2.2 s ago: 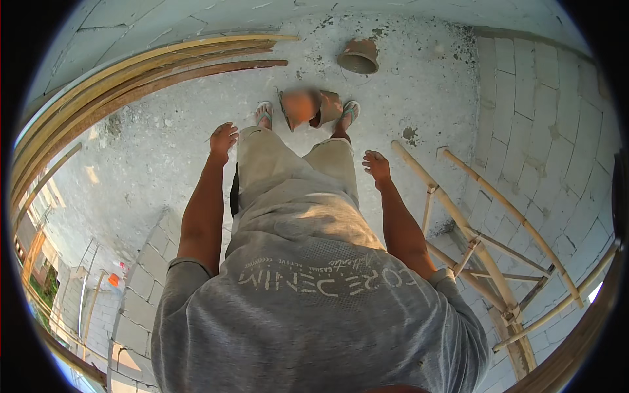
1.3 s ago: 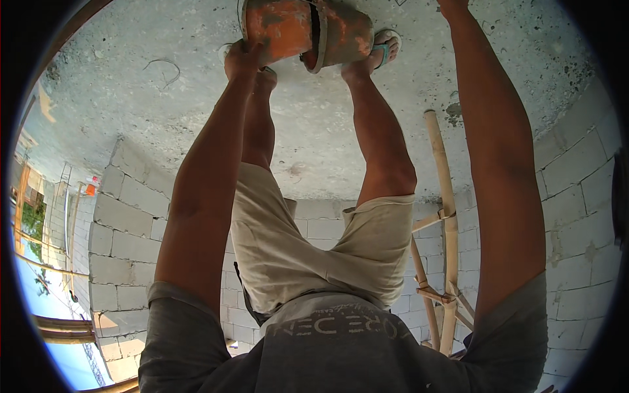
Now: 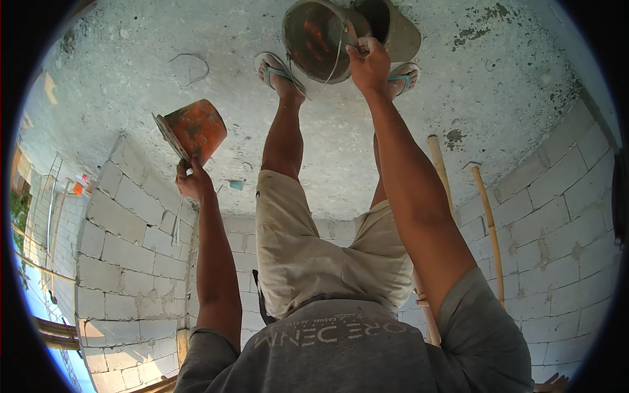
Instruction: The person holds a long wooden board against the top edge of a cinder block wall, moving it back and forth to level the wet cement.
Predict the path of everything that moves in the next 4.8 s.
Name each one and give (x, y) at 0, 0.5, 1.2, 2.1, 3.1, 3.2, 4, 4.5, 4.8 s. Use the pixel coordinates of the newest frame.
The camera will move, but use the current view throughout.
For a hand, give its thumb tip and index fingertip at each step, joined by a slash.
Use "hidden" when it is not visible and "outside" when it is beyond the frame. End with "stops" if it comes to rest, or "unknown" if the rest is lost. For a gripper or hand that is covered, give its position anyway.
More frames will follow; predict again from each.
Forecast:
orange cement-stained bucket: (194, 132) (206, 148) (191, 217) (63, 210) (61, 206) (60, 207) (60, 191) (55, 212) (48, 221)
dark cement-coated bucket with wire handle: (322, 41) (384, 6) (442, 35) (226, 27) (44, 95) hidden hidden hidden hidden
left hand: (194, 154)/(186, 158) (208, 166)/(204, 169) (201, 207)/(204, 205) (84, 207)/(85, 208) (71, 210)/(75, 211) (70, 210)/(74, 211) (66, 190)/(69, 192) (61, 215)/(64, 216) (53, 218)/(55, 219)
right hand: (347, 47)/(356, 44) (398, 13)/(410, 15) (461, 64)/(467, 70) (234, 24)/(258, 28) unknown

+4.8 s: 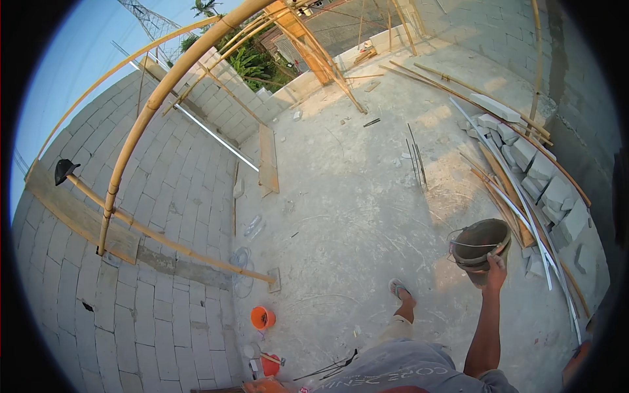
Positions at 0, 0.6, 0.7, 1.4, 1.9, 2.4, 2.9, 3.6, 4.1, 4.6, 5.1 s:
orange cement-stained bucket: (265, 387) (278, 221) (282, 214) (316, 190) (313, 116) (340, 100) (344, 81) (346, 62) (344, 63) (340, 59) (345, 51)
dark cement-coated bucket with wire handle: (481, 245) (374, 133) (365, 126) (380, 71) (400, 66) (405, 47) (408, 41) (387, 31) (357, 23) (324, 27) (308, 36)
gray-brown cement-stained bucket: (484, 272) (392, 137) (382, 129) (381, 79) (395, 73) (401, 54) (404, 47) (385, 34) (359, 24) (328, 27) (315, 34)
left hand: (264, 382)/(261, 388) (263, 227)/(260, 232) (270, 218)/(266, 223) (311, 190)/(307, 195) (310, 119)/(307, 121) (335, 98)/(332, 103) (340, 79)/(337, 83) (344, 60)/(342, 63) (343, 60)/(343, 62) (341, 55)/(342, 56) (346, 46)/(348, 47)
right hand: (489, 252)/(489, 254) (383, 132)/(384, 136) (376, 124)/(376, 129) (385, 68)/(387, 71) (407, 60)/(408, 63) (409, 44)/(411, 47) (411, 36)/(413, 39) (390, 26)/(392, 29) (360, 19)/(361, 20) (327, 24)/(328, 24) (311, 33)/(311, 33)

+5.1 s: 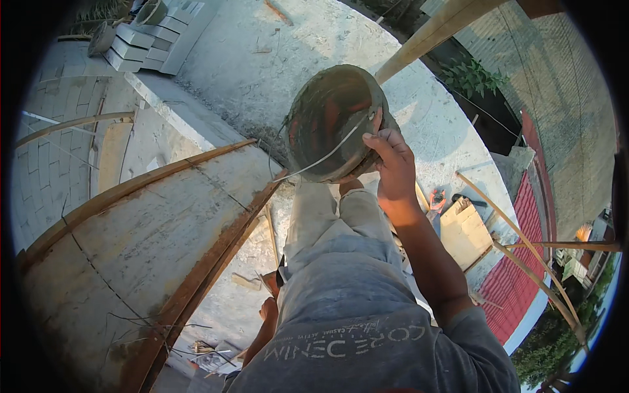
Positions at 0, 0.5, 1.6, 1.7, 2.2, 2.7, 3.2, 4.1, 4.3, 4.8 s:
orange cement-stained bucket: (271, 283) hidden hidden (246, 109) (158, 36) (108, 3) hidden hidden hidden hidden
dark cement-coated bucket with wire handle: (336, 123) (291, 31) outside outside outside outside outside hidden hidden outside
gray-brown cement-stained bucket: (353, 178) (316, 55) outside outside outside outside outside hidden hidden hidden
left hand: (274, 297)/(274, 299) (321, 264)/(321, 269) (284, 146)/(289, 159) (280, 142)/(285, 155) (187, 72)/(189, 83) (129, 37)/(125, 42) unknown
right hand: (371, 138)/(371, 141) (319, 22)/(322, 24) outside outside outside unknown

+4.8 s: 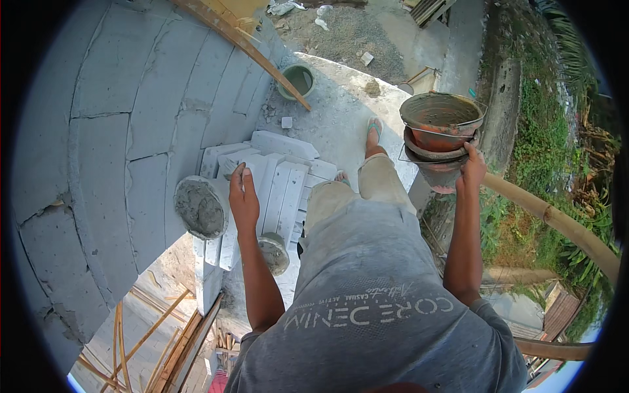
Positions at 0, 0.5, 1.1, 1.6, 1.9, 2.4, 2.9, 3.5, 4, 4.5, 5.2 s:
orange cement-stained bucket: (441, 123) (443, 98) (423, 45) hidden hidden hidden hidden hidden hidden hidden hidden
dark cement-coated bucket with wire handle: (436, 150) (438, 134) (424, 82) outside hidden hidden hidden hidden hidden hidden hidden
gray-brown cement-stained bucket: (441, 175) (441, 146) (435, 98) outside hidden hidden hidden hidden hidden hidden hidden
long narrow wooden board: (246, 47) (246, 47) (246, 47) (246, 47) (144, 22) (146, 32) (114, 39) (70, 67) (102, 25) outside outside
right hand: (466, 143)/(467, 145) (454, 131)/(453, 134) (434, 68)/(435, 76) outside (382, 61)/(385, 60) (400, 69)/(403, 72) (385, 68)/(390, 72) (390, 89)/(387, 86) (392, 75)/(389, 74) (404, 92)/(406, 96) (418, 112)/(418, 111)

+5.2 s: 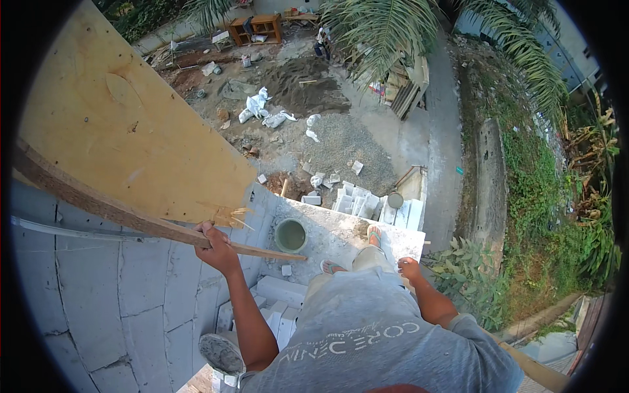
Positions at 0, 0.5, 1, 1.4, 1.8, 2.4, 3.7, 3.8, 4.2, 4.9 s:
long narrow wooden board: (167, 230) (179, 210) (219, 219) (257, 197) (256, 201) (248, 216) (400, 205) (404, 207) (404, 228) (410, 244)
left hand: (206, 222)/(212, 224) (223, 207)/(226, 212) (234, 194)/(245, 200) (290, 177)/(305, 180) (346, 187)/(345, 185) (338, 222)/(331, 207) (391, 208)/(392, 197) (391, 211)/(394, 200) (342, 242)/(335, 236) (323, 287)/(321, 287)
right hand: (398, 262)/(398, 260) (406, 235)/(405, 234) (410, 238)/(409, 239) (404, 218)/(402, 216) (353, 217)/(347, 176) (330, 222)/(329, 208) (405, 189)/(394, 203) (406, 193)/(396, 204) (422, 232)/(413, 236) (420, 262)/(419, 266)

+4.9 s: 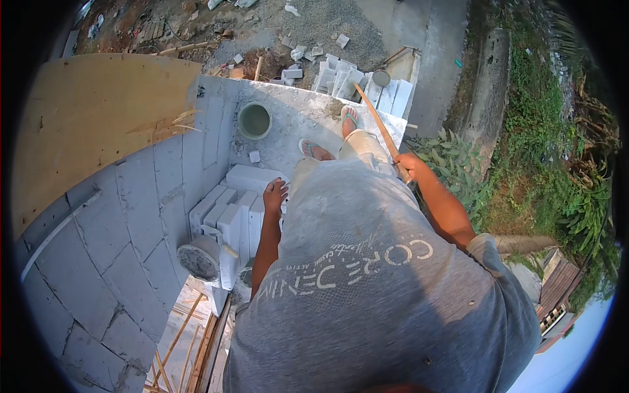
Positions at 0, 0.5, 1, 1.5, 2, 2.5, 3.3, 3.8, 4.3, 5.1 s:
long narrow wooden board: (383, 133) (383, 126) (392, 106) (407, 91) (404, 81) (403, 78) (403, 87) (384, 101) (379, 102) (429, 103)
left hand: (283, 179)/(284, 177) (252, 177)/(254, 175) (279, 192)/(278, 192) (284, 174)/(280, 174) (290, 184)/(285, 186) (297, 171)/(291, 171) (307, 175)/(303, 175) (313, 180)/(310, 181) (315, 192)/(313, 192) (463, 134)/(465, 126)
right hand: (393, 155)/(392, 159) (399, 151)/(396, 156) (393, 125)/(390, 129) (405, 105)/(403, 107) (403, 90)/(404, 92) (404, 89)/(404, 90) (410, 98)/(412, 99) (397, 106)/(399, 106) (396, 107)/(397, 109) (492, 142)/(500, 131)

